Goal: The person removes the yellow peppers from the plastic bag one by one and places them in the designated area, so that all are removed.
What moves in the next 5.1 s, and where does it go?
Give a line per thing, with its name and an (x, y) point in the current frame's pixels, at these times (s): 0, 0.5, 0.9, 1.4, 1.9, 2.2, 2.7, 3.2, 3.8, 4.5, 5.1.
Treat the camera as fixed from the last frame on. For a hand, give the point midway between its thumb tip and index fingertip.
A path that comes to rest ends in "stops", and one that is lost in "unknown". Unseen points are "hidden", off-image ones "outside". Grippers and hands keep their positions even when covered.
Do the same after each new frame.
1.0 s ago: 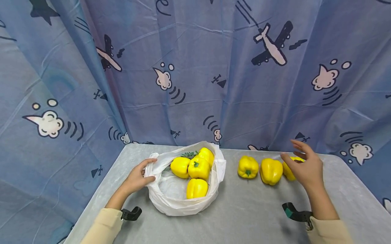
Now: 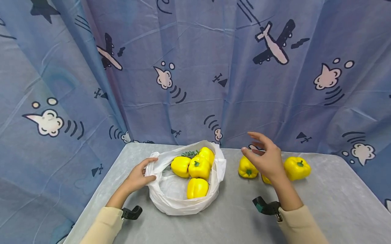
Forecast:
yellow bell pepper: (199, 167) (199, 167) (199, 167) (199, 167) (199, 167) (199, 167) (199, 167) (199, 166) (202, 161) (221, 158) (235, 164)
right hand: (251, 141) (227, 143) (207, 153) (202, 157) (203, 161) (204, 163) (205, 165) (205, 163) (210, 158) (230, 157) (244, 162)

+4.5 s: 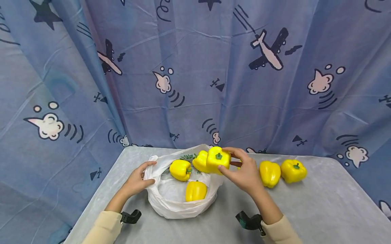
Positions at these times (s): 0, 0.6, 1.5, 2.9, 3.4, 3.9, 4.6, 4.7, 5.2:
yellow bell pepper: (218, 161) (232, 166) (235, 181) stops
right hand: (227, 159) (241, 164) (243, 178) (236, 171) (214, 175) (198, 178) (197, 182) stops

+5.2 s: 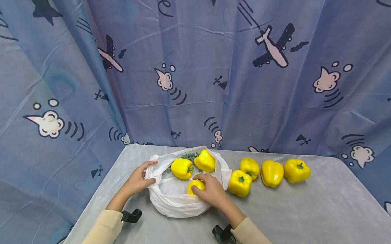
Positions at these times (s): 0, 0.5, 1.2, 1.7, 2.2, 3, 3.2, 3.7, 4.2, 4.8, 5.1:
yellow bell pepper: (196, 188) (196, 189) (197, 189) (197, 188) (199, 185) (216, 173) (224, 171) (250, 171) (266, 178) (267, 186) (265, 188)
right hand: (199, 182) (200, 183) (200, 184) (200, 182) (202, 176) (221, 165) (230, 164) (255, 164) (270, 172) (270, 180) (268, 182)

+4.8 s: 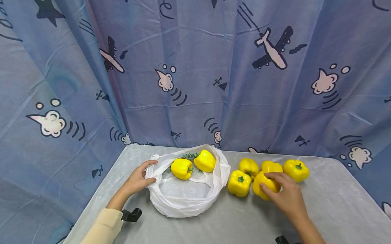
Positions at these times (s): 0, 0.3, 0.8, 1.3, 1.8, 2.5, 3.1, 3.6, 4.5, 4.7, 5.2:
right hand: (269, 180) (267, 182) (266, 183) (265, 184) (264, 183) (263, 176) (253, 168) (233, 158) (205, 154) (205, 154) (207, 157)

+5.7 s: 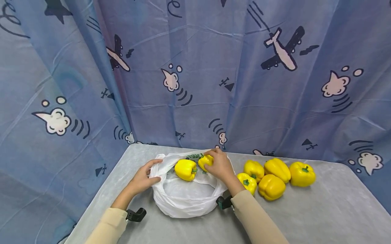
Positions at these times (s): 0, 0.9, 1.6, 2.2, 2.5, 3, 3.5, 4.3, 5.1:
yellow bell pepper: (206, 163) (207, 164) (210, 162) (225, 161) (235, 161) (256, 166) (277, 175) (303, 191) (303, 197)
right hand: (211, 160) (213, 161) (215, 162) (230, 160) (240, 160) (262, 164) (283, 171) (308, 183) (308, 189)

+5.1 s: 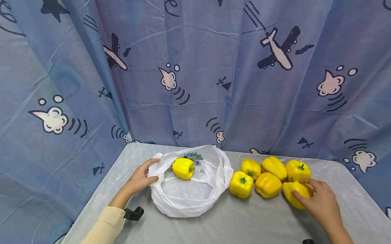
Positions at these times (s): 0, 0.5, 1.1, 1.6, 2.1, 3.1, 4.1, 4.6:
right hand: (303, 187) (300, 188) (286, 178) (270, 170) (249, 163) (209, 156) (191, 164) (190, 164)

